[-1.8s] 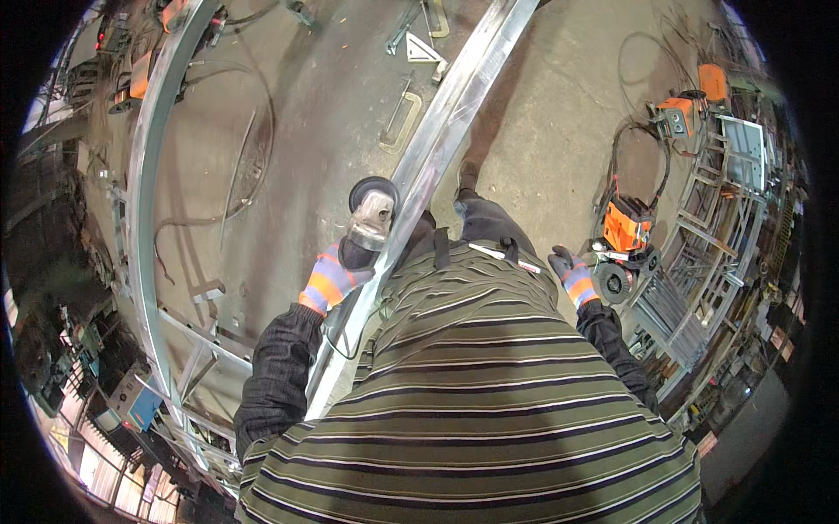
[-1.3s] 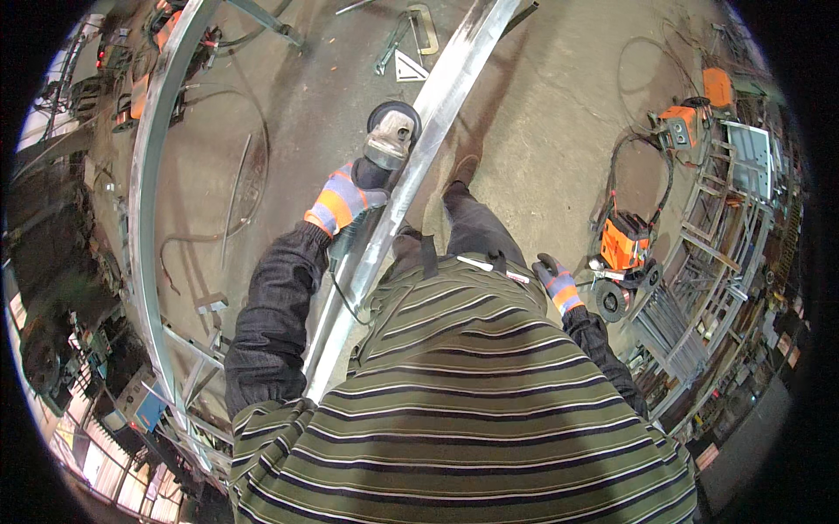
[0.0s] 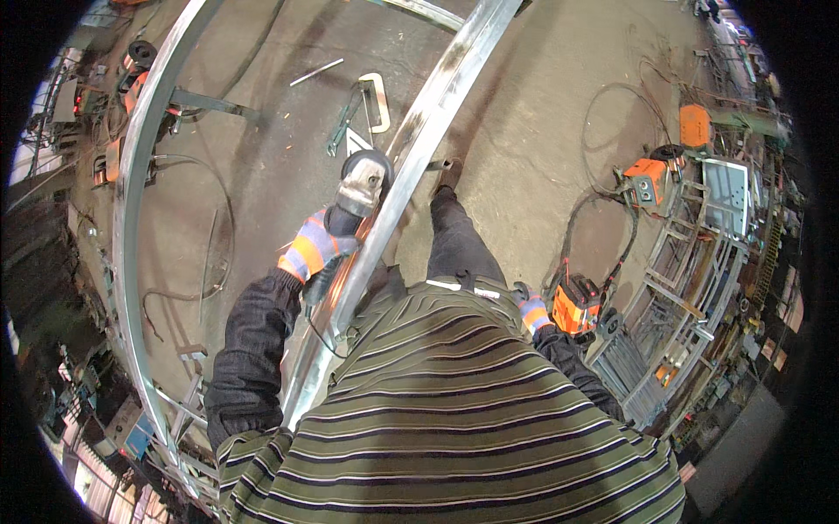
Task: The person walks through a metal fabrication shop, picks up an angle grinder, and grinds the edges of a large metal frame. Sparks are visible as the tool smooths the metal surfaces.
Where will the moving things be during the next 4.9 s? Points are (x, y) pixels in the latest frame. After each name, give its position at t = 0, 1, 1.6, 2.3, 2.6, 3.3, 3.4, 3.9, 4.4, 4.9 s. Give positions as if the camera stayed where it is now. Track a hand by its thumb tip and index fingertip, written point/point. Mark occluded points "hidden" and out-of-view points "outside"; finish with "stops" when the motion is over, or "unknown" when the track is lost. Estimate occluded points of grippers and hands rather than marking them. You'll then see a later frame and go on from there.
corded angle grinder: (353, 206) (360, 175) (343, 175) (353, 202) (348, 198) (354, 200) (357, 202) (352, 199) (342, 191) (316, 216)
left hand: (355, 243)/(347, 223) (365, 213)/(354, 193) (350, 212)/(342, 194) (361, 238)/(348, 217) (360, 232)/(346, 210) (363, 234)/(349, 215) (364, 230)/(351, 211) (364, 234)/(346, 209) (355, 226)/(337, 207) (360, 232)/(338, 222)
right hand: (513, 297)/(518, 285) (531, 264)/(530, 249) (527, 268)/(530, 253) (525, 270)/(529, 254) (526, 268)/(526, 251) (527, 269)/(531, 251) (527, 269)/(531, 252) (523, 268)/(526, 249) (523, 270)/(525, 251) (468, 195)/(450, 164)

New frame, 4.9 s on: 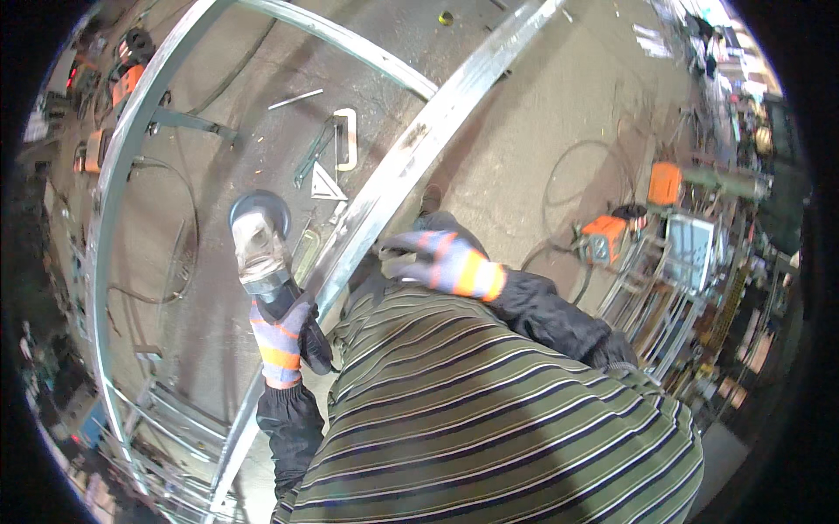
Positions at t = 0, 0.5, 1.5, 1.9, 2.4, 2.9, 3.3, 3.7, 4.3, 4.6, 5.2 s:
corded angle grinder: (270, 279) (464, 86) (461, 41) (447, 70) (443, 95) (405, 128) (394, 130) (375, 149) (364, 162) (338, 194) (317, 237)
left hand: (306, 299)/(289, 285) (508, 159)/(461, 138) (525, 151)/(512, 160) (517, 149)/(509, 161) (507, 162)/(498, 174) (507, 166)/(500, 172) (502, 173)/(491, 176) (490, 186)/(479, 190) (486, 191)/(475, 192) (484, 191)/(472, 191) (485, 198)/(474, 202)
right hand: (403, 278)/(393, 245) (475, 142)/(451, 138) (477, 45)/(460, 35) (464, 79)/(448, 69) (466, 100)/(443, 90) (435, 127)/(414, 115) (418, 123)/(407, 132) (396, 158)/(381, 146) (387, 167)/(370, 158) (369, 189)/(355, 185) (337, 240)/(327, 216)

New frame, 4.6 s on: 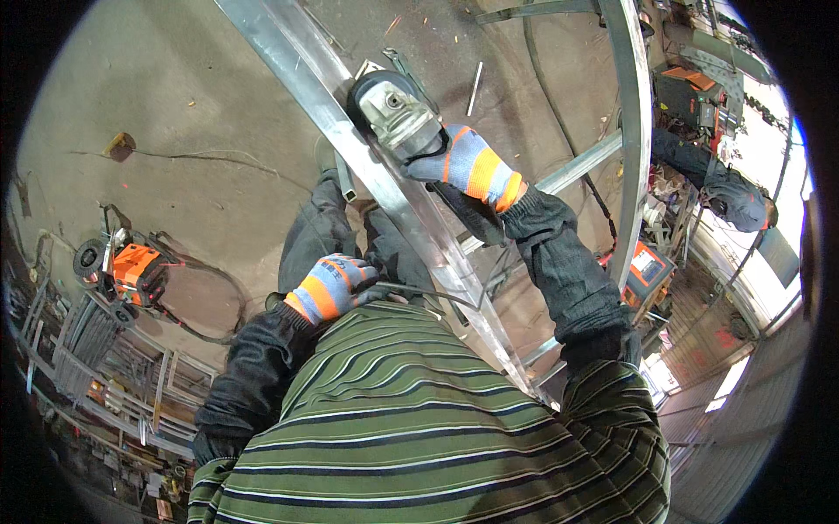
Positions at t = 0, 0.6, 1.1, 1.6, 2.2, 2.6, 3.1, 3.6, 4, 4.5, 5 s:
corded angle grinder: (422, 141) (385, 97) (481, 274) (503, 327) (498, 317) (510, 347) (510, 345) (516, 346) (517, 345) (520, 350) (514, 343)
left hand: (374, 296)/(370, 280) (367, 296)/(361, 283) (384, 331)/(381, 321) (419, 373)/(416, 368) (439, 380)/(431, 371) (455, 382)/(454, 375) (475, 385)/(473, 376) stops
right hand: (419, 183)/(421, 161) (376, 125)/(400, 115) (477, 295)/(482, 276) (499, 341)/(505, 324) (497, 334)/(505, 319) (508, 359)/(512, 344) stops

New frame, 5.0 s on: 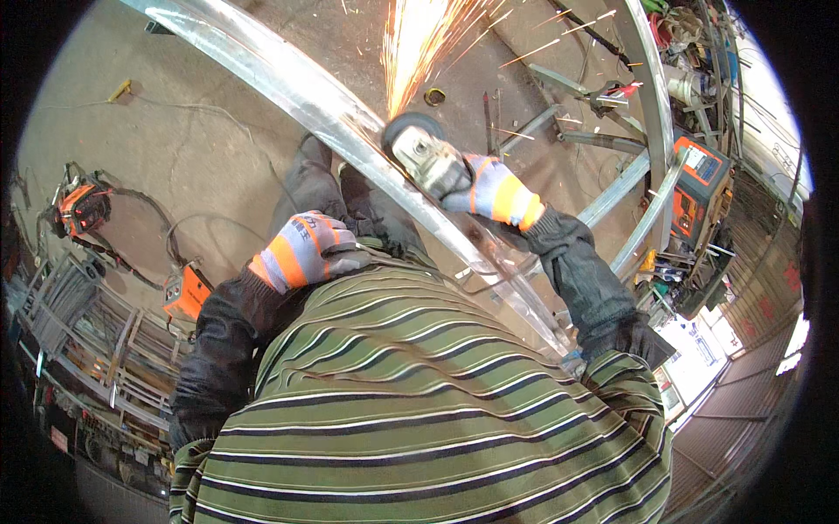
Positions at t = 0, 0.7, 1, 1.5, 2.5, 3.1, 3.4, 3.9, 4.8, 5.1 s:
corded angle grinder: (448, 177) (455, 188) (450, 184) (441, 178) (463, 201) (452, 188) (457, 199) (452, 193) (415, 150) (459, 195)
right hand: (444, 204)/(456, 176) (452, 214)/(466, 186) (444, 211)/(465, 180) (435, 204)/(458, 171) (448, 221)/(468, 196) (446, 211)/(467, 184) (451, 219)/(465, 190) (439, 218)/(462, 184) (414, 183)/(435, 159) (443, 214)/(465, 190)

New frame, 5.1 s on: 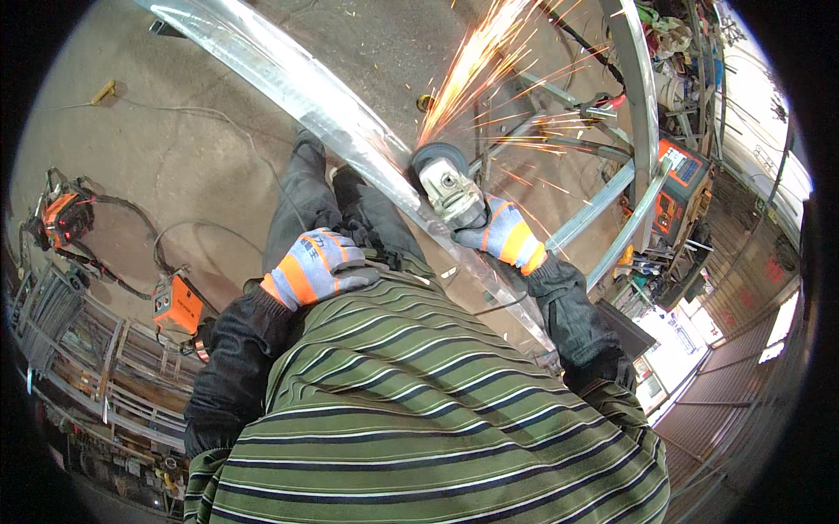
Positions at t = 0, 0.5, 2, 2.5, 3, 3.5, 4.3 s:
corded angle grinder: (465, 212) (338, 67) (448, 171) (455, 177) (452, 167) (447, 156) (451, 159)
left hand: (368, 282)/(360, 266) (349, 278)/(342, 259) (402, 149)/(429, 140) (419, 146)/(447, 141) (419, 152)/(443, 152) (419, 147)/(445, 142) (414, 126)/(441, 127)
right hand: (451, 232)/(469, 206) (327, 95)/(361, 75) (465, 157)/(454, 149) (467, 167)/(455, 158) (470, 151)/(446, 144) (474, 142)/(440, 134) (473, 142)/(450, 133)

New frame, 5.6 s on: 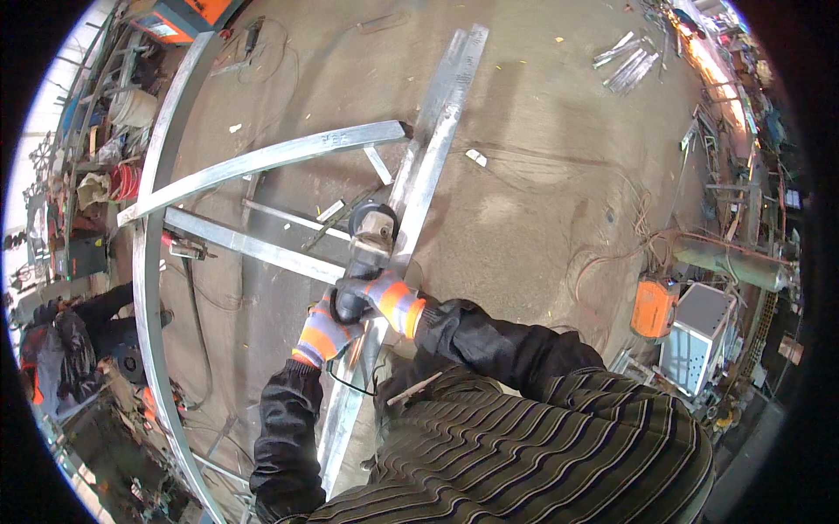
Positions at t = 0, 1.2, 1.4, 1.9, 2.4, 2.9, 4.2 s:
corded angle grinder: (366, 262) (497, 104) (482, 96) (462, 72) (450, 68) (347, 268) (229, 381)
left hand: (360, 329)/(346, 300) (564, 96)/(543, 98) (532, 71)/(518, 75) (491, 37)/(495, 45) (527, 78)/(495, 79) (458, 244)/(415, 256) outside
right hand: (340, 286)/(347, 287) (502, 120)/(498, 116) (488, 109)/(485, 112) (455, 88)/(455, 96) (471, 89)/(448, 84) (371, 285)/(371, 283) (225, 388)/(229, 378)

